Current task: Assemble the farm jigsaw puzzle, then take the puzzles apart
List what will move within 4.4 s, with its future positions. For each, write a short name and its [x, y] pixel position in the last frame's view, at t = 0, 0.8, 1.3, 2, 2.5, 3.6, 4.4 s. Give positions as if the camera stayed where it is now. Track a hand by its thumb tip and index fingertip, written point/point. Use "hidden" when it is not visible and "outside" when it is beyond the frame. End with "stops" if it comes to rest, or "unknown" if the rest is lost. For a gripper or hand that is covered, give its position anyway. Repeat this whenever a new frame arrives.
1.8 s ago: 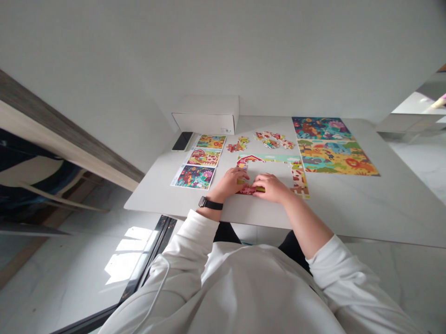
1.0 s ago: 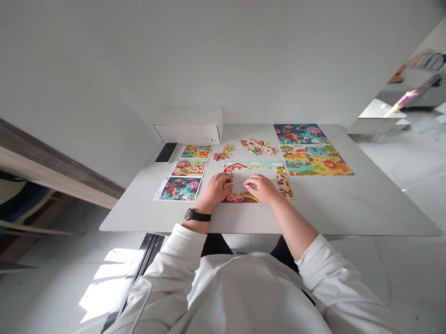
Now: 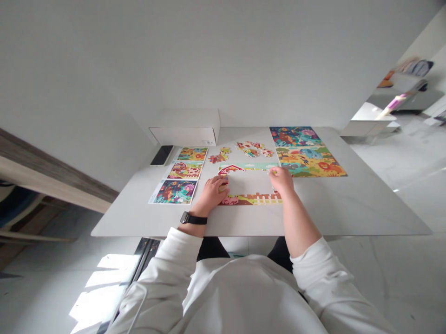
pink and yellow cow puzzle piece: [268, 153] [268, 153] [268, 153] [268, 153] [267, 154] [273, 164] [266, 165]
left hand: [226, 190]/[228, 184] [223, 173]/[224, 168] [220, 162]/[219, 170] [219, 160]/[214, 171] [219, 160]/[213, 171] [240, 165]/[238, 170] [259, 171]/[254, 171]
right hand: [271, 173]/[269, 172] [267, 172]/[264, 172] [258, 177]/[255, 177] [272, 163]/[269, 162] [271, 155]/[271, 151] [273, 164]/[275, 166] [270, 166]/[271, 168]

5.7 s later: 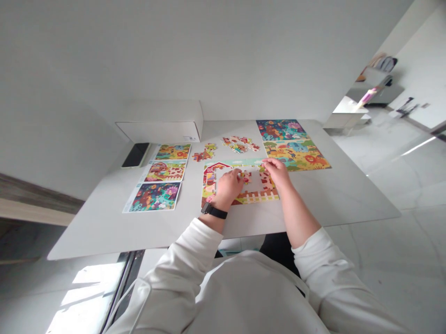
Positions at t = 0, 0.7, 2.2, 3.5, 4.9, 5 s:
pink puzzle piece with brown spots: [254, 147] [254, 147] [253, 149] [252, 167] [253, 175] [253, 175]
left hand: [240, 179]/[241, 172] [248, 180]/[249, 178] [242, 166]/[249, 185] [245, 165]/[242, 171] [239, 182]/[246, 177] [239, 182]/[247, 177]
right hand: [263, 162]/[262, 162] [266, 162]/[263, 163] [253, 153]/[256, 149] [256, 165]/[257, 165] [258, 173]/[258, 172] [257, 173]/[257, 172]

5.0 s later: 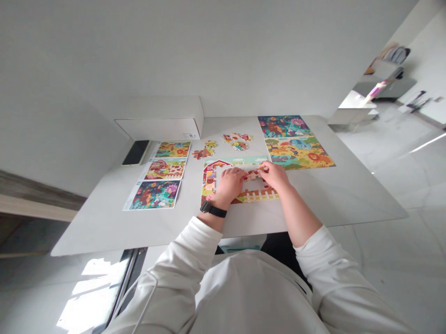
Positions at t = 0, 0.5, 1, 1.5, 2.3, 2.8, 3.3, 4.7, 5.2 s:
left hand: [239, 180]/[247, 176] [238, 180]/[247, 177] [237, 180]/[246, 176] [238, 179]/[245, 177] [240, 180]/[248, 178] [240, 180]/[248, 179] [242, 182]/[248, 178] [200, 141]/[202, 145] [227, 138]/[224, 135]
right hand: [258, 172]/[258, 171] [261, 171]/[257, 170] [255, 179]/[253, 173] [260, 176]/[256, 169] [258, 179]/[256, 172] [259, 180]/[256, 173] [260, 177]/[257, 174] [255, 167]/[254, 171] [267, 152]/[263, 157]

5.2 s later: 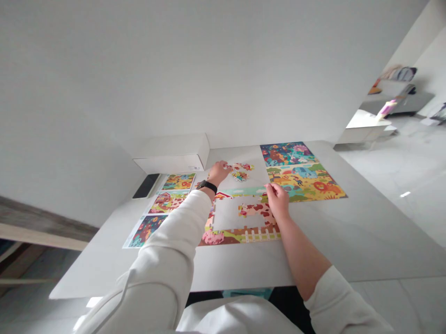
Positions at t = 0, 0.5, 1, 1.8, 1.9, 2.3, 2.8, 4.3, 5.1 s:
pink puzzle piece with large brown patch: [231, 168] [236, 166] [236, 177] [253, 196] [253, 196] [248, 200] [250, 205] [256, 219] [257, 221]
left hand: [230, 169]/[228, 166] [239, 170]/[233, 166] [237, 173]/[235, 169] [235, 198]/[233, 198] [237, 200]/[234, 199] [245, 207]/[241, 203] [248, 213]/[244, 206] [252, 228]/[258, 218] [254, 232]/[258, 218]
right hand: [268, 185]/[265, 189] [267, 184]/[264, 189] [261, 186]/[259, 190] [255, 200]/[260, 202] [255, 200]/[260, 202] [252, 202]/[257, 206] [253, 205]/[253, 199] [266, 214]/[265, 212] [265, 216]/[266, 213]

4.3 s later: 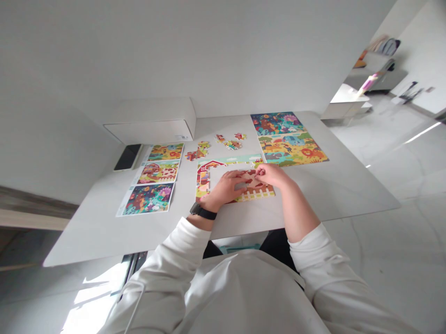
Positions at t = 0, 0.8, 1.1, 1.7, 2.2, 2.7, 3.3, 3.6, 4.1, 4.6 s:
multicolored puzzle piece with teal patch: [232, 145] [232, 145] [232, 145] [232, 145] [232, 145] [232, 145] [230, 142] [220, 137] [219, 137] [223, 141]
left hand: [245, 190]/[250, 182] [247, 193]/[250, 182] [247, 194]/[250, 181] [246, 193]/[249, 182] [223, 161]/[225, 158] [205, 150]/[202, 144] [230, 150]/[229, 140] [219, 144]/[219, 134] [223, 142]/[218, 139] [216, 149]/[213, 141]
right hand: [257, 178]/[256, 176] [256, 180]/[257, 178] [255, 181]/[256, 179] [253, 173]/[255, 175] [264, 151]/[258, 172] [273, 148]/[258, 163] [275, 147]/[259, 157] [274, 148]/[258, 158] stops

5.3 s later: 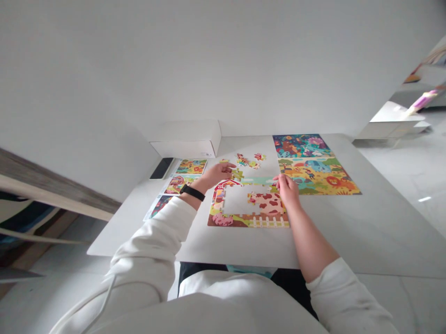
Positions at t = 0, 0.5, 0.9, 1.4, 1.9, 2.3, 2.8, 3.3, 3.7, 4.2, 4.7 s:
yellow-green puzzle piece: [237, 174] [255, 182] [256, 181] [254, 184] [254, 187] stops
left hand: [234, 176]/[236, 169] [250, 187]/[252, 177] [243, 184]/[246, 177] [246, 189]/[248, 181] [245, 192]/[248, 183] [245, 193]/[248, 183] [249, 197]/[254, 193] [250, 198]/[254, 195] stops
right hand: [281, 174]/[273, 181] [260, 184]/[260, 181] [260, 183]/[262, 181] [260, 187]/[260, 181] [260, 190]/[257, 182] [261, 190]/[257, 182] [259, 190]/[256, 185] [260, 191]/[256, 188] stops

